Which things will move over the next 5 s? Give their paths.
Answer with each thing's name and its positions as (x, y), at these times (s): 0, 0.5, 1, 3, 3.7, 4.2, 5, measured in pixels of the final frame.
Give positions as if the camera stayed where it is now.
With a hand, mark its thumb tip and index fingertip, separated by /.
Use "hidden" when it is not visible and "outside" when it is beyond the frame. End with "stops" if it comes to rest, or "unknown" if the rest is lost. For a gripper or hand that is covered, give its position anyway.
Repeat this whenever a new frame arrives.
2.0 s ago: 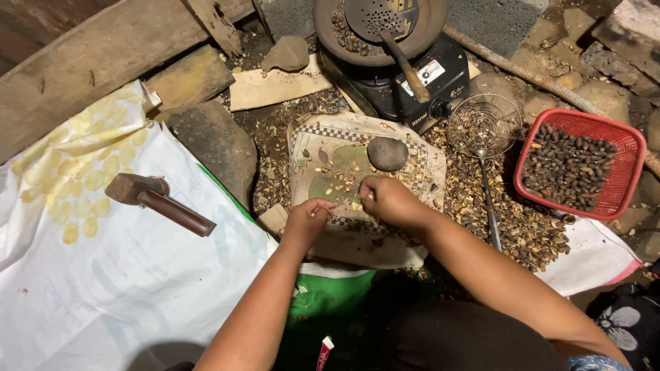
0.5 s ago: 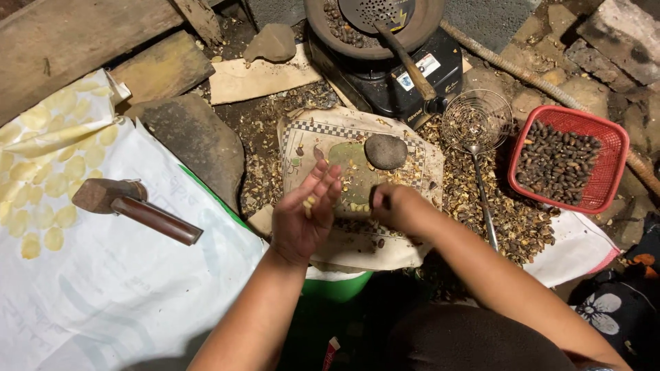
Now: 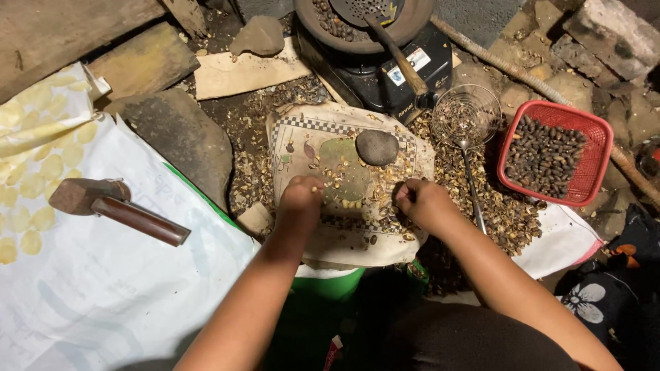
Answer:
hammer with brown handle: (109, 206) (109, 206) (109, 206) (109, 206) (109, 206) (122, 193) (91, 203)
handful of pale yellow kernels: (315, 208) (329, 210) (301, 198) (310, 210) (146, 231) (36, 245) (50, 251)
left hand: (322, 193)/(325, 188) (322, 187)/(334, 194) (296, 175)/(311, 152) (323, 197)/(321, 185) (42, 201)/(56, 202) (79, 237)/(19, 229) (109, 248)/(26, 230)
right hand: (400, 207)/(401, 204) (395, 218)/(392, 203) (370, 224)/(369, 219) (363, 205)/(360, 198) (190, 208)/(184, 201) (132, 212)/(143, 186) (71, 232)/(63, 228)

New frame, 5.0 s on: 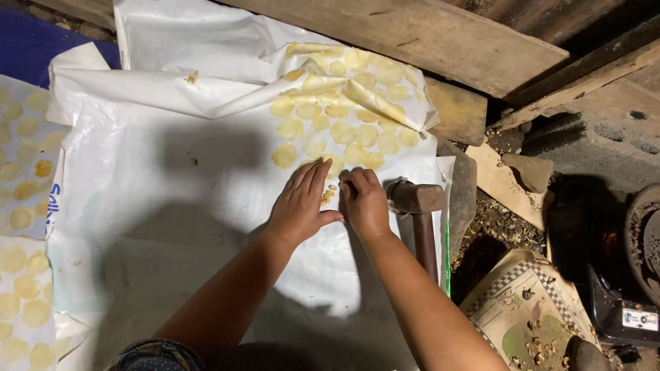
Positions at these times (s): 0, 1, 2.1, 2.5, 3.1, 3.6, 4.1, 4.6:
hammer with brown handle: (421, 214) (421, 214) (421, 214) (421, 214) (421, 214) (416, 204) (397, 218) (401, 216)
left hand: (341, 220)/(328, 160) (346, 224)/(331, 162) (344, 220)/(331, 170) (335, 201)/(333, 193) (319, 185)/(319, 185) (346, 208)/(346, 181) (353, 177)/(360, 157) (353, 160)/(358, 155)
right hand: (340, 186)/(342, 180) (356, 188)/(356, 188) (350, 191)/(349, 187) (375, 287)/(367, 288) (352, 269)/(345, 245) (394, 213)/(420, 212) (388, 236)/(406, 228) (391, 232)/(409, 220)

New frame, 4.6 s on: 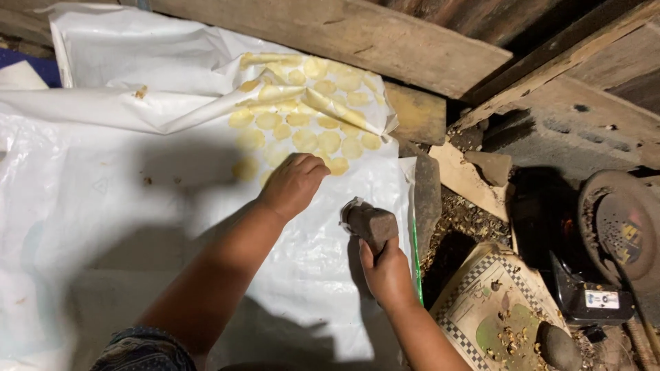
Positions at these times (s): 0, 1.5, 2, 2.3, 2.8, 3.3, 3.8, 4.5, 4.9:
hammer with brown handle: (373, 231) (435, 145) (344, 188) (334, 197) (354, 197) (348, 187) (408, 165) (407, 163) (323, 197)
left hand: (321, 176)/(327, 170) (320, 183)/(321, 176) (291, 201)/(292, 192) (296, 202)/(299, 197) (304, 197)/(300, 191) (289, 206)/(287, 205) (298, 205)/(293, 198) (289, 205)/(290, 197) (274, 204)/(281, 193)
right hand: (364, 246)/(382, 233) (404, 166)/(398, 191) (337, 201)/(358, 193) (331, 212)/(351, 203) (353, 208)/(362, 188) (342, 204)/(365, 188) (377, 194)/(368, 210) (364, 191)/(371, 211) (323, 213)/(339, 207)

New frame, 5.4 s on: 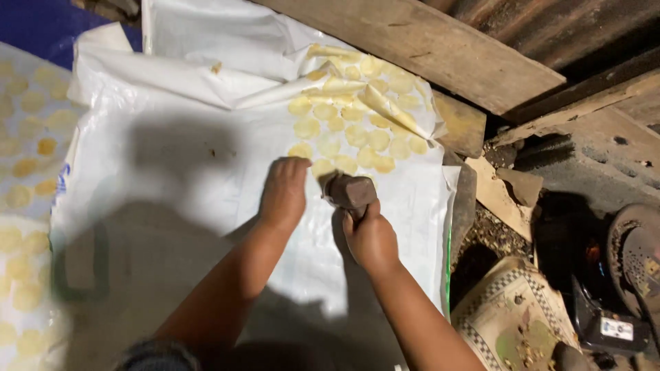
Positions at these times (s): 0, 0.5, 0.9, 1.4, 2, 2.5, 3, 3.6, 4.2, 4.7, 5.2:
hammer with brown handle: (353, 198) (379, 175) (357, 176) (351, 183) (358, 180) (329, 188) (427, 162) (342, 171) (422, 119) (313, 170) (298, 184)
left hand: (303, 175)/(311, 168) (304, 184)/(297, 172) (291, 187)/(291, 177) (284, 184)/(283, 180) (305, 195)/(303, 188) (282, 185)/(286, 179) (305, 186)/(302, 188) (280, 180)/(280, 173) (294, 184)/(291, 180) (261, 177)/(262, 168) (256, 181)/(261, 172)
right hand: (346, 220)/(369, 209) (360, 193)/(380, 191) (348, 188)/(367, 185) (341, 202)/(360, 199) (355, 187)/(368, 194) (323, 207)/(344, 203) (385, 193)/(388, 178) (330, 195)/(352, 189) (381, 165)/(372, 155) (303, 183)/(319, 184) (296, 204)/(314, 194)

